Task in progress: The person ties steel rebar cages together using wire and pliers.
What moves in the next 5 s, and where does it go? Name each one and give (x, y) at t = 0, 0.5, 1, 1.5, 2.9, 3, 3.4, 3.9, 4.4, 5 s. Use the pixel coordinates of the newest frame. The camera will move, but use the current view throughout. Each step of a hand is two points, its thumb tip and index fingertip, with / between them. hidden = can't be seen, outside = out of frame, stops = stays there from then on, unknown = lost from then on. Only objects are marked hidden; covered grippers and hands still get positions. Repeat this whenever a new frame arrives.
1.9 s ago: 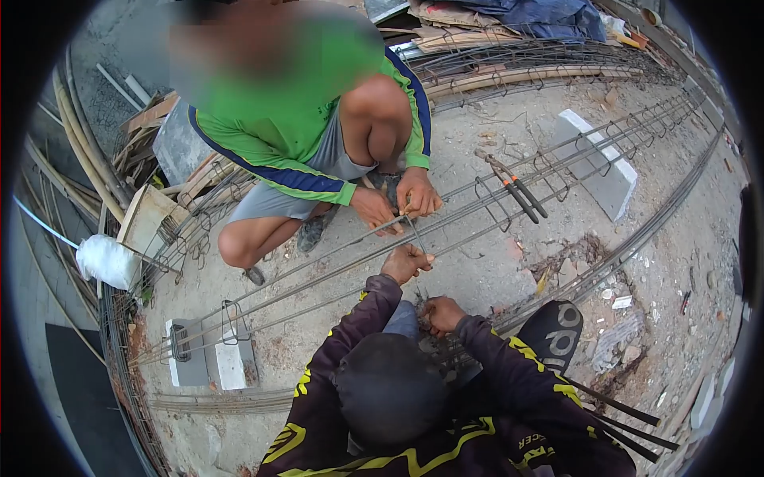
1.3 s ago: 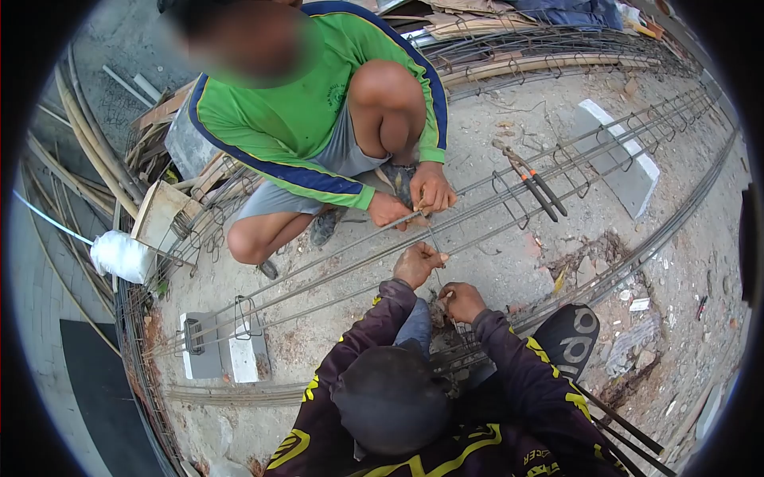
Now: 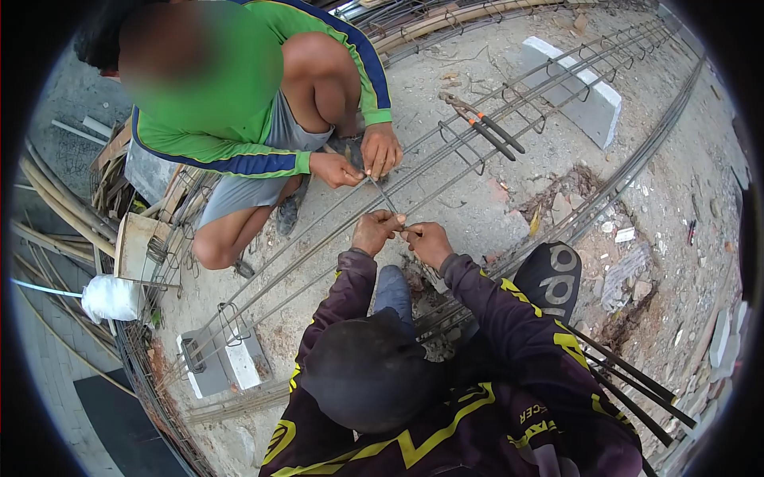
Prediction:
left hand: (404, 216)/(397, 224) (403, 216)/(397, 223) (405, 217)/(396, 224) (404, 217)/(391, 219) (405, 218)/(389, 208) (405, 218)/(390, 208) (403, 218)/(391, 212) (403, 218)/(392, 216) stops

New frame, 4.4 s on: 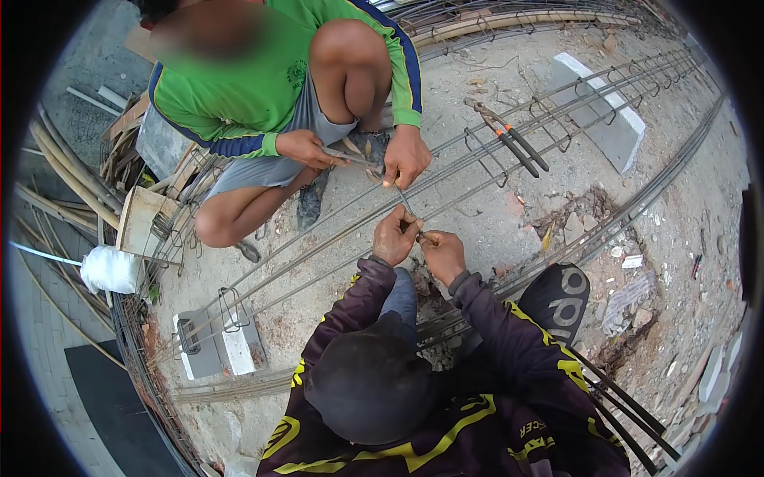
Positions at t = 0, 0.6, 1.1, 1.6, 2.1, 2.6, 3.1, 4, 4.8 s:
thin tie wire piece: (419, 234) (419, 228) (418, 229) (416, 221) (422, 210) (428, 208) (438, 208) (425, 224) (420, 227)
right hand: (423, 241)/(422, 237) (425, 242)/(420, 231) (424, 237)/(423, 233) (428, 217)/(428, 215) (437, 196)/(430, 196) (448, 197)/(439, 192) (460, 213)/(455, 192) (423, 226)/(446, 227) (427, 239)/(432, 236)

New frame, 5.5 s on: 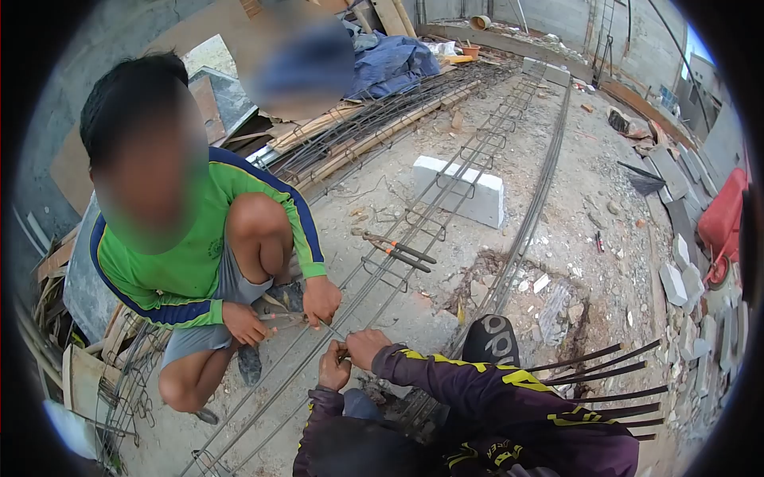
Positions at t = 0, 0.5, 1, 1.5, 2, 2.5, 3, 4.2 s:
left hand: (344, 361)/(346, 349) (344, 339)/(342, 352) (351, 346)/(346, 349) (347, 337)/(349, 350) stops
right hand: (355, 353)/(354, 348) (349, 342)/(354, 341) (346, 344)/(350, 342) (346, 344)/(353, 341) (364, 348)/(361, 346) (349, 337)/(345, 336) (360, 336)/(366, 335) (402, 260)/(410, 249)

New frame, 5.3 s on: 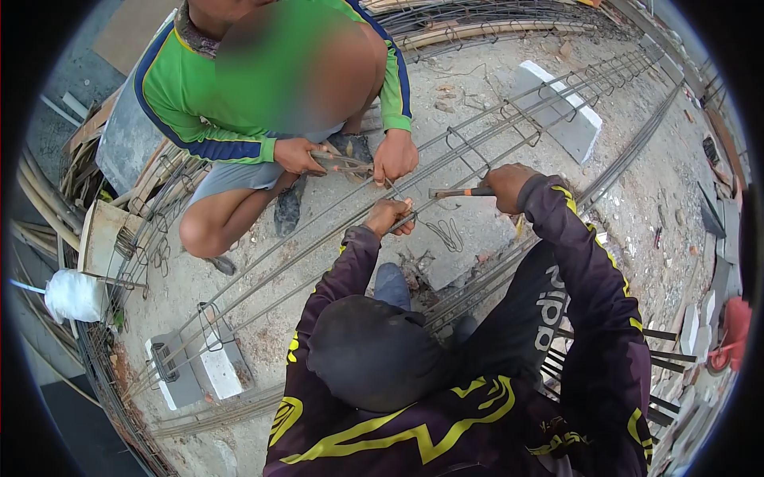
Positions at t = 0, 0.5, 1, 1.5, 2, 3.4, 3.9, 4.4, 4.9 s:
orange and black handled pliers: (466, 192) (440, 201) (427, 206) (433, 203) (451, 239) (456, 213) (452, 232) (445, 255) (471, 241)
left hand: (408, 199)/(409, 217) (408, 198)/(410, 216) (409, 198)/(411, 216) (409, 199)/(412, 217) (410, 193)/(409, 216) (410, 196)/(406, 219) (409, 196)/(403, 221) (443, 268)/(459, 244) (464, 244)/(470, 234)
right hand: (504, 198)/(493, 194) (481, 196)/(479, 193) (471, 197)/(475, 191) (468, 205)/(480, 203) (464, 266)/(471, 264) (491, 221)/(487, 204) (467, 256)/(486, 259) (438, 274)/(448, 283) (491, 258)/(494, 242)

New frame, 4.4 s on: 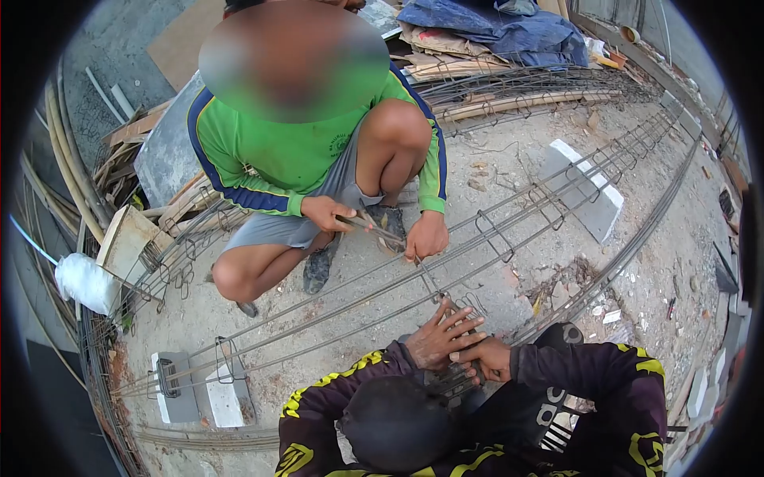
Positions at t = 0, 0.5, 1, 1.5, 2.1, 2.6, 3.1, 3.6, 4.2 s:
orange and black handled pliers: (463, 336) (490, 324) (468, 312) (474, 332) (471, 306) (471, 311) (471, 309) (457, 347) (465, 345)
left hand: (460, 348)/(477, 327) (482, 326)/(488, 317) (492, 326)/(503, 309) (484, 330)/(495, 312) (493, 319)/(506, 296) (492, 330)/(508, 292) (489, 339)/(503, 316) (431, 333)/(433, 310) (417, 325)/(421, 315)
right hand: (455, 353)/(463, 361) (505, 341)/(510, 326) (490, 347)/(508, 338) (473, 353)/(484, 366) (508, 330)/(516, 319) (494, 351)/(511, 331) (495, 333)/(500, 334) (475, 363)/(466, 377) (497, 358)/(474, 361)

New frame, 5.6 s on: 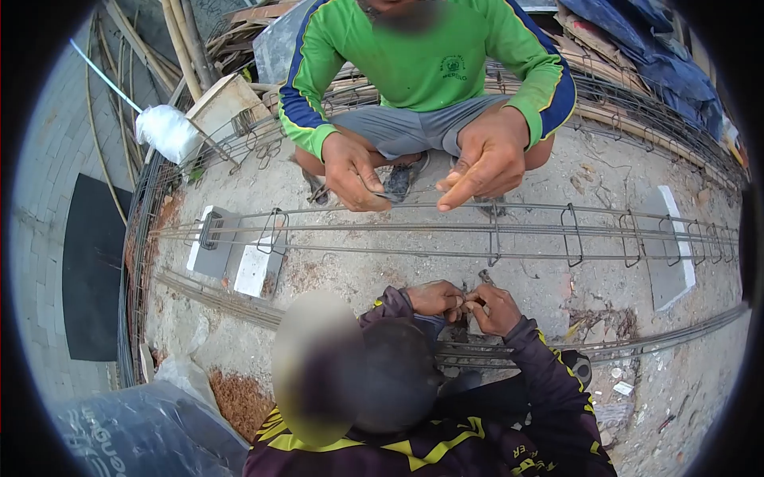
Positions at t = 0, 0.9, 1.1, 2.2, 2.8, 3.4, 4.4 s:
thin tie wire strand: (463, 305) (463, 300) (465, 297) (419, 292) (422, 277) (435, 289) (437, 301)
left hand: (457, 304)/(460, 312) (454, 304)/(453, 304) (455, 303)/(457, 302) (412, 282)/(416, 293) (419, 273)/(421, 292) (432, 287)/(436, 301) (426, 304)/(438, 324)
right hand: (473, 305)/(475, 300) (466, 297)/(466, 294) (467, 297)/(470, 297) (419, 282)/(420, 283) (430, 280)/(437, 280) (434, 289)/(437, 290) (449, 285)/(447, 288)

